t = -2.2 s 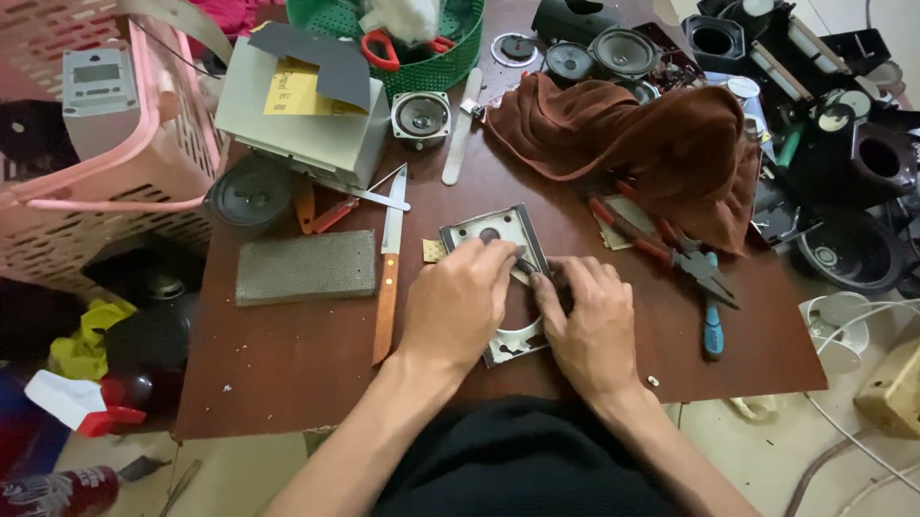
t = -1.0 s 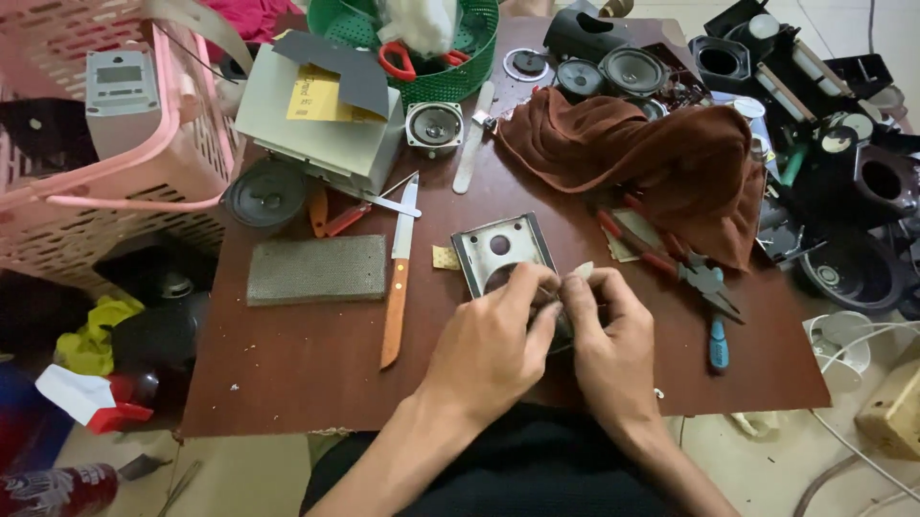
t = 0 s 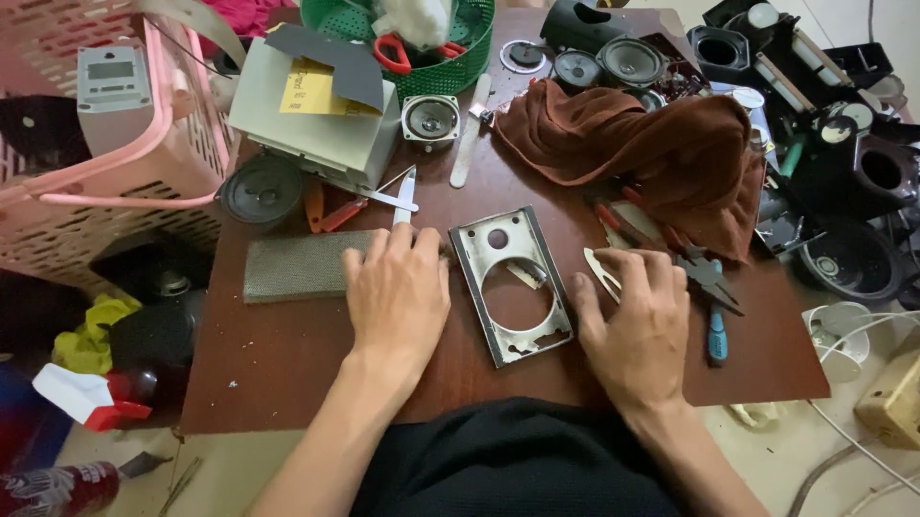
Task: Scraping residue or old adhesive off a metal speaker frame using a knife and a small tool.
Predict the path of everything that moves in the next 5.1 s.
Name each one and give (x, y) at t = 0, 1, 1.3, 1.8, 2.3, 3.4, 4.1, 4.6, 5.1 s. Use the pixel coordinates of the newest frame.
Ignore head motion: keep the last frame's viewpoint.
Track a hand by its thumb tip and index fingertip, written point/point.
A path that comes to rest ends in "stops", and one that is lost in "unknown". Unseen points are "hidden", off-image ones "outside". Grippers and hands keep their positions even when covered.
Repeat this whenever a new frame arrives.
metal speaker frame: (512, 287) (501, 296) (502, 296) (498, 296) (499, 294) (497, 291) (493, 299) stops
small yellow sandpaper scrap: hidden (467, 259) (483, 266) (491, 275) (492, 264) (469, 250) (465, 259) (462, 258) (466, 265)
left hand: (439, 264)/(432, 252) (456, 240)/(449, 230) (484, 253)/(472, 245) (486, 262)/(472, 256) (482, 259)/(475, 261) (476, 262)/(484, 256) (461, 278)/(474, 273) (468, 272)/(479, 272) (465, 279)/(471, 279)
right hand: (576, 281)/(597, 255) (525, 276)/(520, 252) (517, 276)/(515, 254) (516, 275)/(516, 255) (514, 274)/(518, 254) (513, 273)/(517, 256) (506, 276)/(504, 257) (503, 280)/(497, 258) (500, 279)/(494, 259)

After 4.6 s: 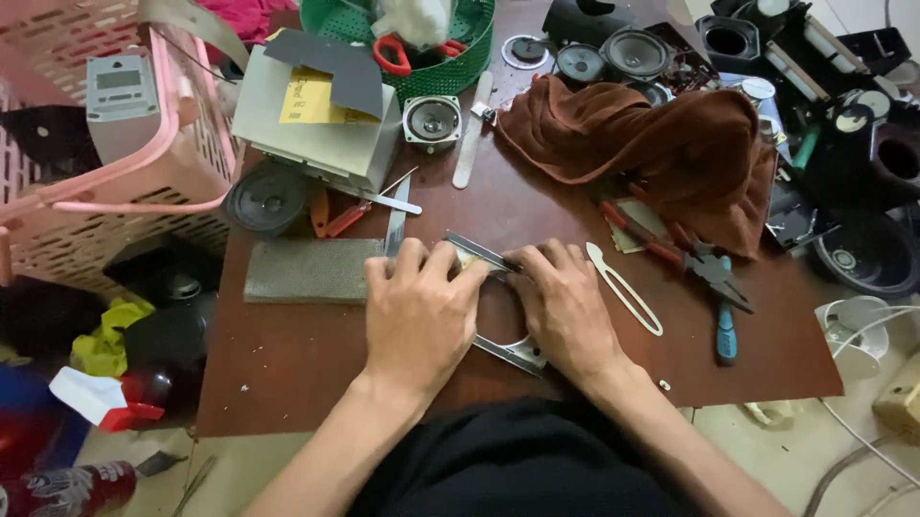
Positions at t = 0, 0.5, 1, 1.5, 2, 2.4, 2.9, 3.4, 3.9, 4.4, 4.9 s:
small yellow sandpaper scrap: (466, 260) (469, 267) hidden hidden hidden hidden hidden hidden (460, 238) hidden hidden
left hand: (472, 274)/(483, 274) (469, 281)/(475, 281) (460, 285)/(465, 282) (463, 277)/(471, 273) (452, 274)/(461, 271) (458, 279)/(466, 271) (463, 266)/(469, 263) (474, 261)/(474, 256) (470, 256)/(472, 252) (473, 246)/(480, 239) (485, 254)/(498, 249)
right hand: (508, 281)/(502, 259) (505, 280)/(499, 260) (505, 282)/(497, 262) (504, 282)/(499, 261) (504, 280)/(500, 260) (504, 281)/(500, 259) (508, 279)/(504, 259) (513, 271)/(518, 252) (474, 315)/(525, 245) (471, 331)/(523, 244) (477, 346)/(516, 249)

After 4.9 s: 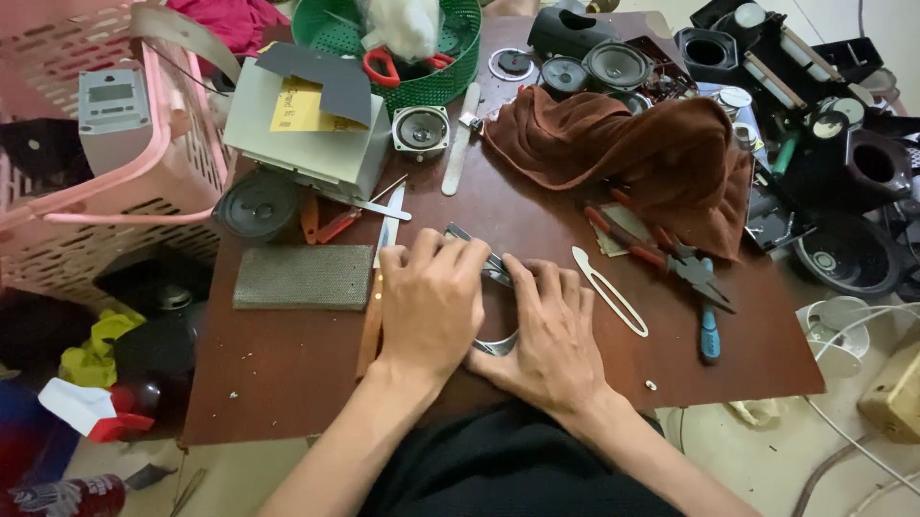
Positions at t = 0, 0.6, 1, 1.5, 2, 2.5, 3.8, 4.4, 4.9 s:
left hand: (474, 263)/(486, 258) (467, 278)/(483, 272) (456, 274)/(473, 264) (465, 279)/(485, 272) (461, 277)/(474, 261) (465, 273)/(483, 265) (470, 271)/(488, 269) (470, 268)/(486, 267) (456, 271)/(473, 260)

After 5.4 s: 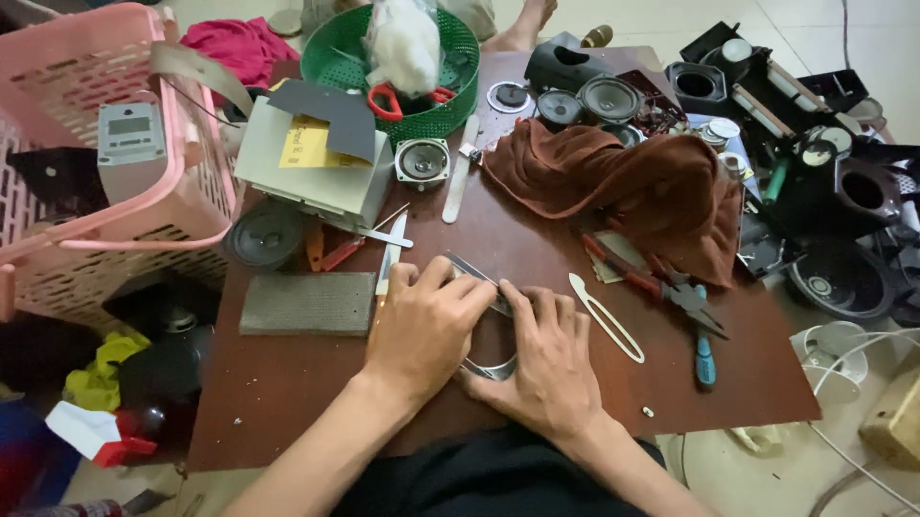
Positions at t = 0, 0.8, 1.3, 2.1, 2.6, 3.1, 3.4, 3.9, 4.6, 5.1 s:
metal speaker frame: (486, 326) (486, 327) (488, 325) (485, 325) (484, 315) (478, 306) stops
left hand: (472, 299)/(482, 292) (464, 303)/(475, 296) (473, 298)/(482, 281) (449, 290)/(453, 274) (443, 287)/(442, 270) (455, 283)/(455, 265) (466, 285)/(466, 272) (489, 288)/(492, 274) (500, 294)/(501, 289) (495, 284)/(504, 282)
right hand: (463, 372)/(507, 281) (461, 375)/(507, 282) (468, 372)/(509, 280) (500, 329)/(517, 287) (516, 327)/(529, 300) (504, 334)/(531, 287) (469, 355)/(535, 252) (487, 337)/(530, 243) (482, 337)/(521, 240) (488, 325)/(516, 240)

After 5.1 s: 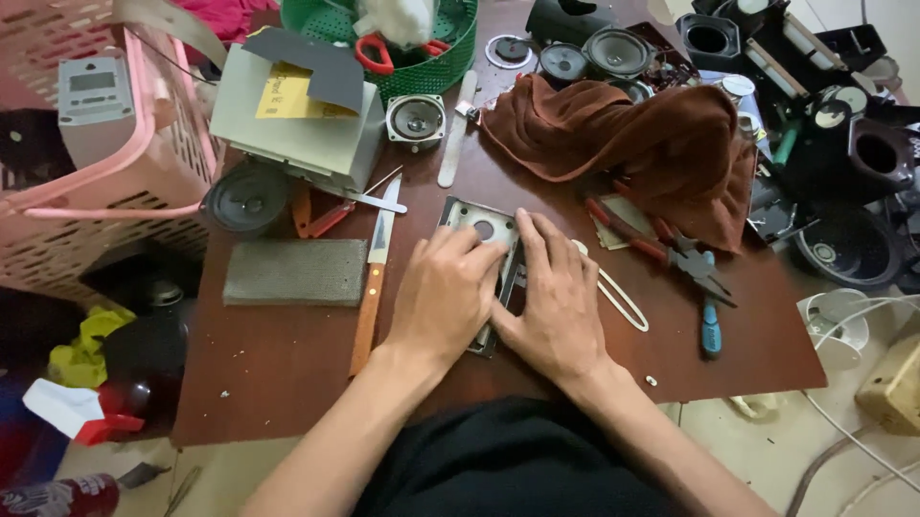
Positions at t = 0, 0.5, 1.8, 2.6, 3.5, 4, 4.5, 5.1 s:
left hand: (496, 255)/(505, 252) (500, 245)/(500, 238) (505, 263)/(507, 259) (508, 253)/(501, 246) (501, 243)/(488, 237) (499, 251)/(488, 248) (499, 238)/(486, 237) (495, 242)/(482, 240)
right hand: (489, 298)/(519, 208) (485, 289)/(518, 207) (502, 278)/(530, 202) (502, 275)/(520, 204) (496, 263)/(518, 203) (500, 262)/(518, 202) (495, 274)/(515, 205) (490, 278)/(511, 206)

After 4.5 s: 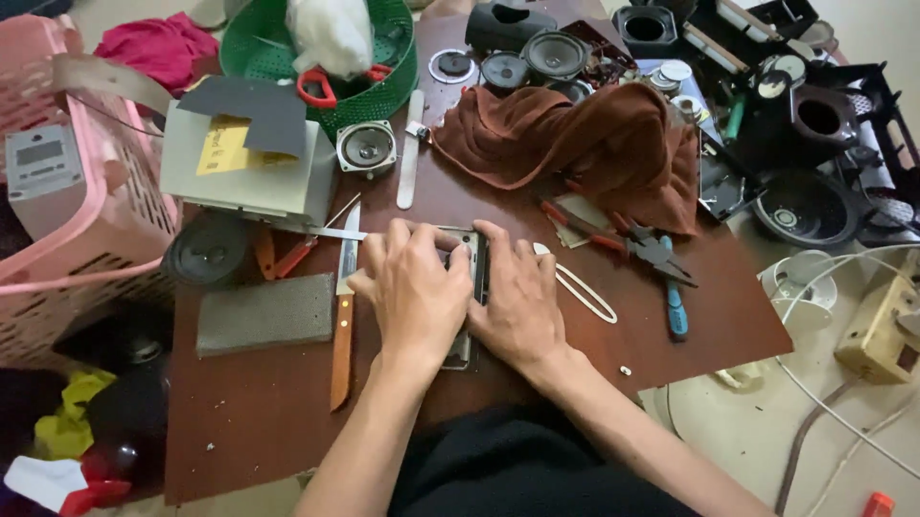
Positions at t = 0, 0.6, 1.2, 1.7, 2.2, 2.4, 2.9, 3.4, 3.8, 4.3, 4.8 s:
left hand: (463, 253)/(451, 254) (459, 257)/(447, 257) (462, 256)/(454, 255) (467, 271)/(459, 270) (464, 252)/(458, 251) (465, 266)/(457, 265) (465, 248)/(449, 247) (444, 276)/(445, 252) (421, 274)/(423, 264) (448, 279)/(457, 271) (433, 277)/(443, 270)
right hand: (466, 288)/(475, 219) (462, 293)/(472, 220) (464, 293)/(473, 223) (467, 282)/(472, 220) (463, 297)/(471, 225) (466, 290)/(475, 222) (466, 288)/(477, 213) (482, 264)/(482, 210) (474, 264)/(477, 210) stops

